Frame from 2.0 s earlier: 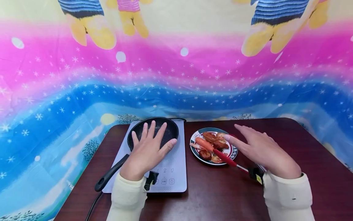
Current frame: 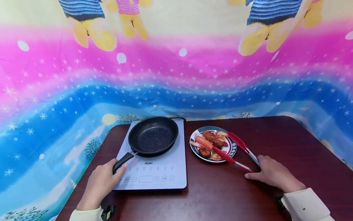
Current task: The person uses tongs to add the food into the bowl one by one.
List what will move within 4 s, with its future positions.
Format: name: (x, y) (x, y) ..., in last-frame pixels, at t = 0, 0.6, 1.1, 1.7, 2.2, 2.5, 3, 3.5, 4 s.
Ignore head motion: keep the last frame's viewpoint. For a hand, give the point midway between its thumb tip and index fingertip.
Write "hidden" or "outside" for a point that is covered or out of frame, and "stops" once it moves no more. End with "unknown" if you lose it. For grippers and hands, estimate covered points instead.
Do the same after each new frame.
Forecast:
red-tipped metal tongs: (243, 157) (240, 153) (237, 155) (237, 157) (226, 146) (222, 138) (224, 139) (220, 142) (217, 143)
left hand: (124, 168) (125, 166) (129, 167) (131, 163) (131, 164) (132, 163) (132, 166) (133, 167) (135, 159)
right hand: (254, 170) (253, 164) (248, 163) (250, 162) (238, 150) (230, 141) (229, 142) (227, 145) (225, 145)

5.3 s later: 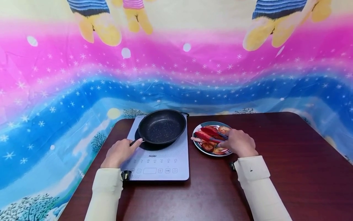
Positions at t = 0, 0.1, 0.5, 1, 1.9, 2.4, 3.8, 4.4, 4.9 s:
red-tipped metal tongs: (217, 137) (217, 137) (218, 136) (221, 131) (219, 120) (213, 117) (180, 128) (181, 130) (179, 133)
orange-pink sausage: (205, 138) (205, 137) (206, 136) (209, 135) (204, 120) (197, 117) (165, 129) (167, 131) (166, 133)
right hand: (225, 142) (225, 141) (226, 140) (227, 134) (225, 125) (219, 122) (185, 134) (188, 137) (188, 139)

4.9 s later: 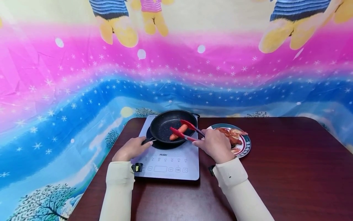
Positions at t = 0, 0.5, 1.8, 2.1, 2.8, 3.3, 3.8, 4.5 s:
red-tipped metal tongs: (191, 133) (191, 133) (230, 135) (227, 140) (227, 144) (226, 144) (226, 143) (227, 134)
curled orange shrimp: (208, 141) (208, 141) (208, 141) (208, 141) (208, 141) (207, 140) (212, 138) (215, 131)
right hand: (199, 139) (200, 138) (240, 137) (238, 141) (237, 146) (237, 146) (236, 145) (236, 138)

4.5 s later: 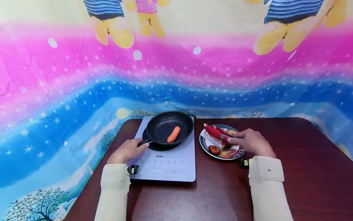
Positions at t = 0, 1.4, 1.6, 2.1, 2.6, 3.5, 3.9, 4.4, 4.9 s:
red-tipped metal tongs: (223, 135) (196, 131) (196, 131) (193, 134) (200, 128) (237, 128) (245, 140) (250, 146) (249, 146)
curled orange shrimp: (211, 131) (181, 127) (182, 130) (185, 131) stops
right hand: (232, 138) (200, 136) (200, 136) (200, 136) (206, 130) (243, 133) (253, 147) (256, 147) (255, 150)

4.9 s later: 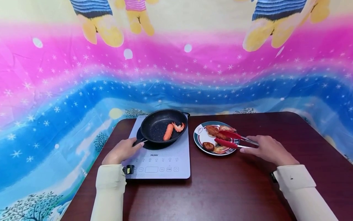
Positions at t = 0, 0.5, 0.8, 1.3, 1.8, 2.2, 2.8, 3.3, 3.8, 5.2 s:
red-tipped metal tongs: (241, 142) (241, 141) (241, 140) (240, 138) (239, 136) (229, 133) (202, 126) (187, 130) (182, 131) (178, 131)
browned chicken wing: (223, 137) (223, 136) (223, 136) (223, 133) (221, 131) (211, 127) (183, 123) (171, 130) (165, 133) (165, 135)
right hand: (247, 145) (246, 144) (246, 143) (246, 140) (245, 139) (236, 135) (206, 127) (192, 131) (184, 133) (181, 133)

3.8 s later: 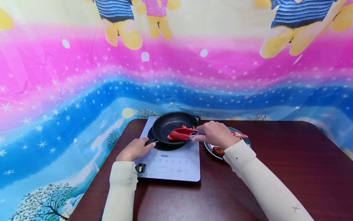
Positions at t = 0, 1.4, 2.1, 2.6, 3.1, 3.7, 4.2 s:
red-tipped metal tongs: (194, 134) (190, 134) (206, 133) (230, 134) (240, 137) (249, 138) (241, 142)
right hand: (196, 136) (193, 136) (211, 134) (236, 137) (247, 139) (255, 140) (243, 144)

